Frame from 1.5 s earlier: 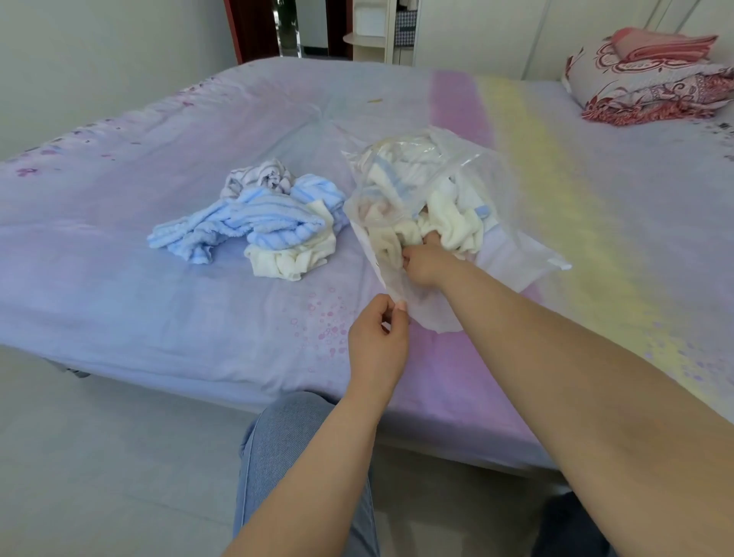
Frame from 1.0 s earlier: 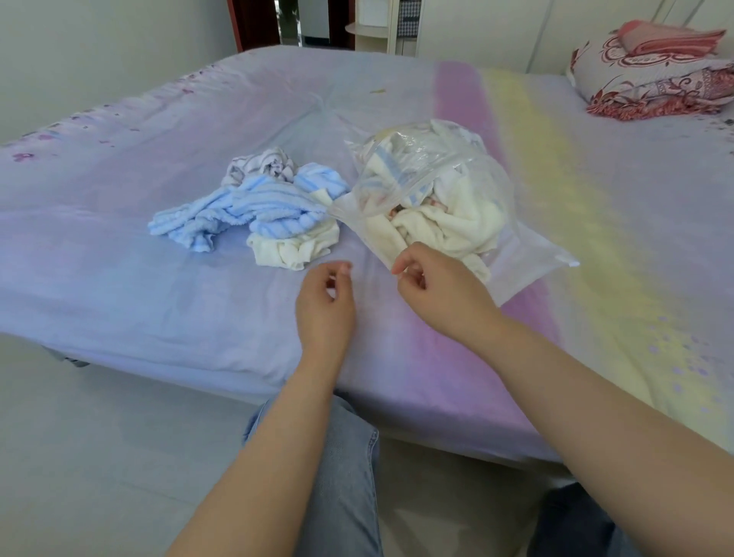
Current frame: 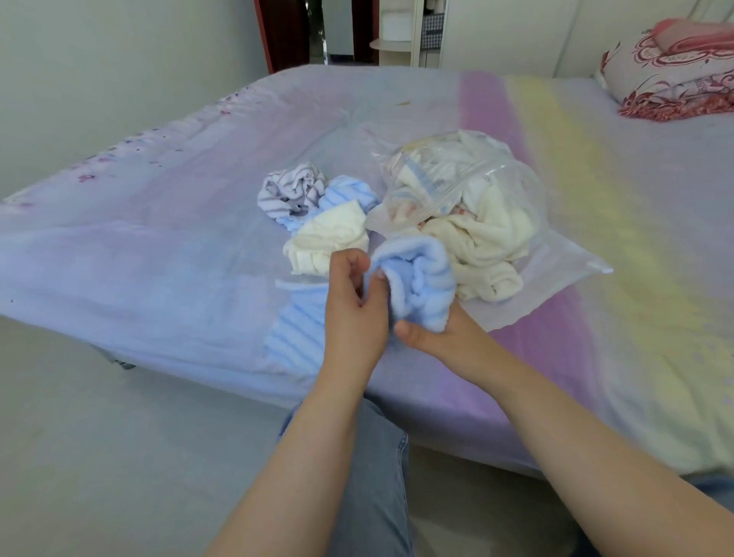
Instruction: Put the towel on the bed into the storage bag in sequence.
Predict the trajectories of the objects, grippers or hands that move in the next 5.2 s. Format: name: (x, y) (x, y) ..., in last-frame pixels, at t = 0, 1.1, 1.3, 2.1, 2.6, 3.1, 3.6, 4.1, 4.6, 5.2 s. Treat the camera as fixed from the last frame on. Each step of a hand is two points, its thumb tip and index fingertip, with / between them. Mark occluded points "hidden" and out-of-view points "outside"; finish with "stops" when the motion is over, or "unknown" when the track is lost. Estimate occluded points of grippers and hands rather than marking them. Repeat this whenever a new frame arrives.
blue striped towel: (396, 287) (479, 286) (475, 293) (437, 256) (433, 232) (452, 213) stops
small cream towel: (326, 238) (326, 238) (326, 238) (326, 238) (326, 238) (326, 238) (355, 271) (454, 342) (463, 282) (448, 259)
left hand: (376, 274)/(369, 269) (433, 315)/(449, 314) (436, 310)/(447, 325) (435, 305)/(447, 324) (434, 303)/(451, 314) (352, 279)/(334, 247) (336, 298)/(322, 281) (411, 328)/(422, 299) (431, 300)/(420, 320) (419, 301)/(423, 334)
right hand: (389, 323)/(390, 273) (459, 348)/(456, 274) (483, 317)/(454, 268) (452, 300)/(429, 240) (430, 270)/(421, 227) (432, 274)/(415, 268) (446, 306)/(428, 295) (416, 324)/(419, 287) (434, 301)/(458, 249) (430, 278)/(422, 257)

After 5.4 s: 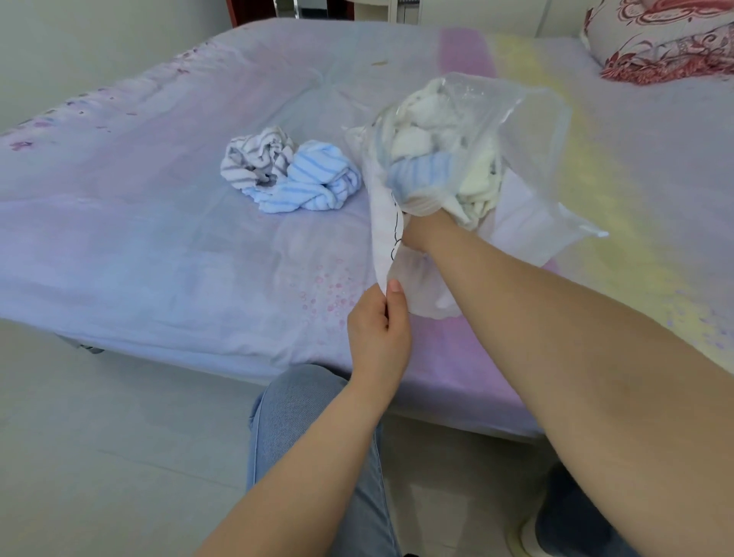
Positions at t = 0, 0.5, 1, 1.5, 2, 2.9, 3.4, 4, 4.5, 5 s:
clear plastic zipper storage bag: (459, 187) (444, 184) (444, 184) (444, 184) (444, 184) (454, 182) (438, 194) (443, 182) (434, 180) (441, 191)
small cream towel: (434, 207) (450, 218) stops
blue striped towel: (312, 179) (312, 179) (323, 163) (296, 191) (380, 294) (402, 261) (366, 224) (396, 178) (391, 207) (391, 207)
left hand: (392, 281)/(390, 318) (320, 247)/(347, 275) (327, 197)/(316, 142) (286, 227)/(280, 229) (386, 273)/(397, 267) (388, 276)/(384, 293) (370, 279)/(372, 298) (380, 274)/(389, 292) (352, 242)/(367, 254) (274, 230)/(269, 212)
right hand: (405, 233)/(405, 224) (414, 229)/(396, 224) (463, 235)/(447, 223) (430, 249)/(418, 235) (386, 310)/(396, 232) (419, 231)/(414, 208) (385, 239)/(372, 203) (395, 225)/(389, 189) (383, 255)/(378, 251) (381, 302)/(366, 287)

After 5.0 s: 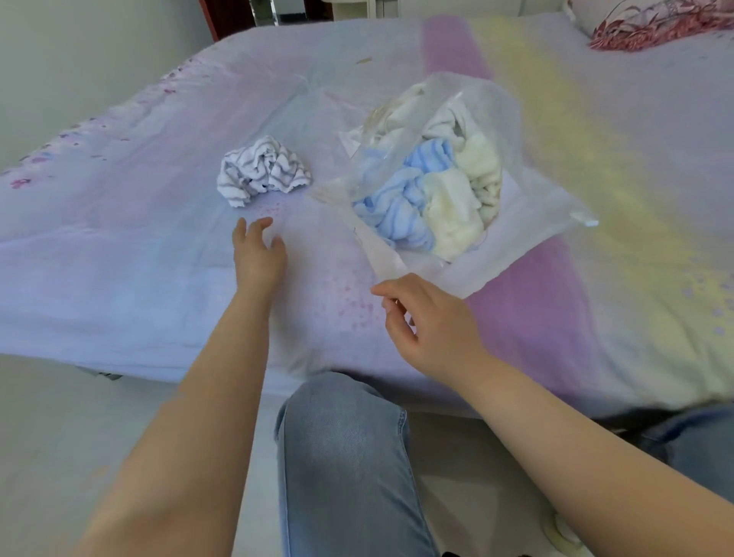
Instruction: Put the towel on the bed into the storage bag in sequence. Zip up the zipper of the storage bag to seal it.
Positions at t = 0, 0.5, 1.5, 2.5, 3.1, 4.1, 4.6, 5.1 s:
clear plastic zipper storage bag: (442, 184) (438, 182) (453, 185) (448, 181) (460, 187) (414, 187) (418, 190) (419, 194)
white towel with grey stripes: (262, 170) (262, 170) (503, 318) (446, 217) (491, 212) (484, 233) stops
left hand: (276, 240)/(270, 222) (271, 214)/(256, 207) (436, 366)/(429, 317) (403, 270)/(386, 290) (424, 287)/(442, 307) (465, 271)/(477, 287) (460, 264)/(476, 265) (444, 258)/(451, 259)
right hand: (392, 302)/(375, 289) (395, 279)/(382, 270) (463, 297)/(458, 310) (442, 246)/(418, 199) (440, 256)/(436, 224) (479, 174)/(463, 170) (464, 290)/(444, 234) (545, 261)/(538, 296)

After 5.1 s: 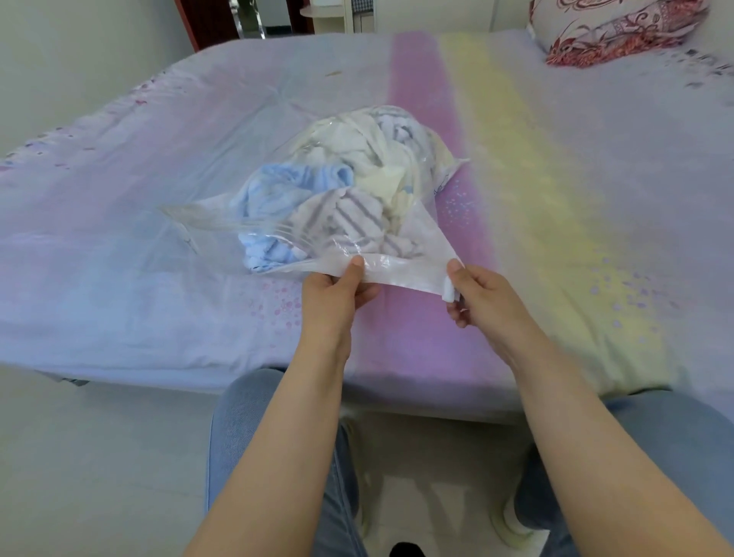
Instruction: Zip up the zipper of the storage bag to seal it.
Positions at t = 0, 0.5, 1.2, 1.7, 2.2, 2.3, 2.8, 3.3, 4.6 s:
clear plastic zipper storage bag: (344, 201) (348, 207) (346, 210) (343, 209) (342, 202) (344, 201) (359, 202) (353, 201) (359, 211)
left hand: (359, 259)/(366, 260) (469, 284)/(466, 312) (461, 283)/(452, 315) (430, 282)/(424, 297) (377, 272)/(373, 298) (388, 274)/(389, 303) (362, 268)/(345, 289) (297, 271)/(271, 260) (303, 286)/(297, 309)
right hand: (448, 261)/(442, 293) (453, 273)/(457, 315) (453, 295)/(451, 317) (456, 283)/(473, 306) (483, 252)/(471, 289) (446, 249)/(414, 289) (426, 263)/(419, 266) (355, 256)/(338, 282) (333, 267)/(328, 277)

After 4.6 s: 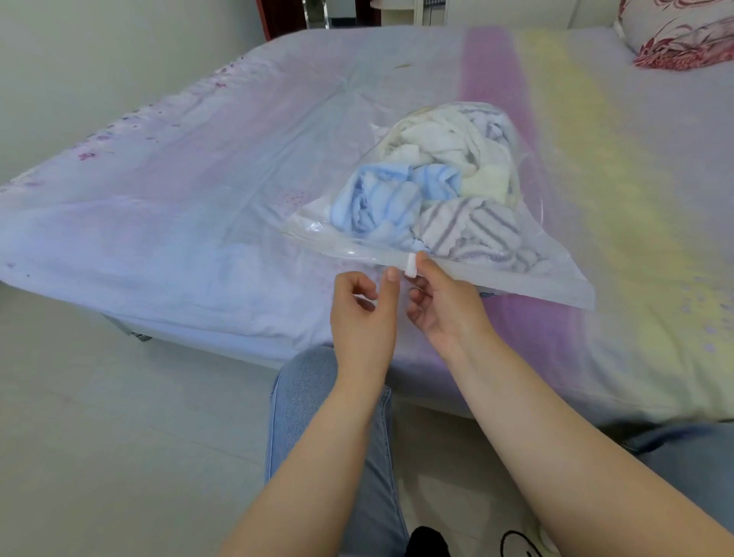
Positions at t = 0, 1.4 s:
left hand: (388, 268)/(379, 289) (349, 252)/(342, 279)
right hand: (415, 253)/(409, 262) (455, 257)/(456, 268)

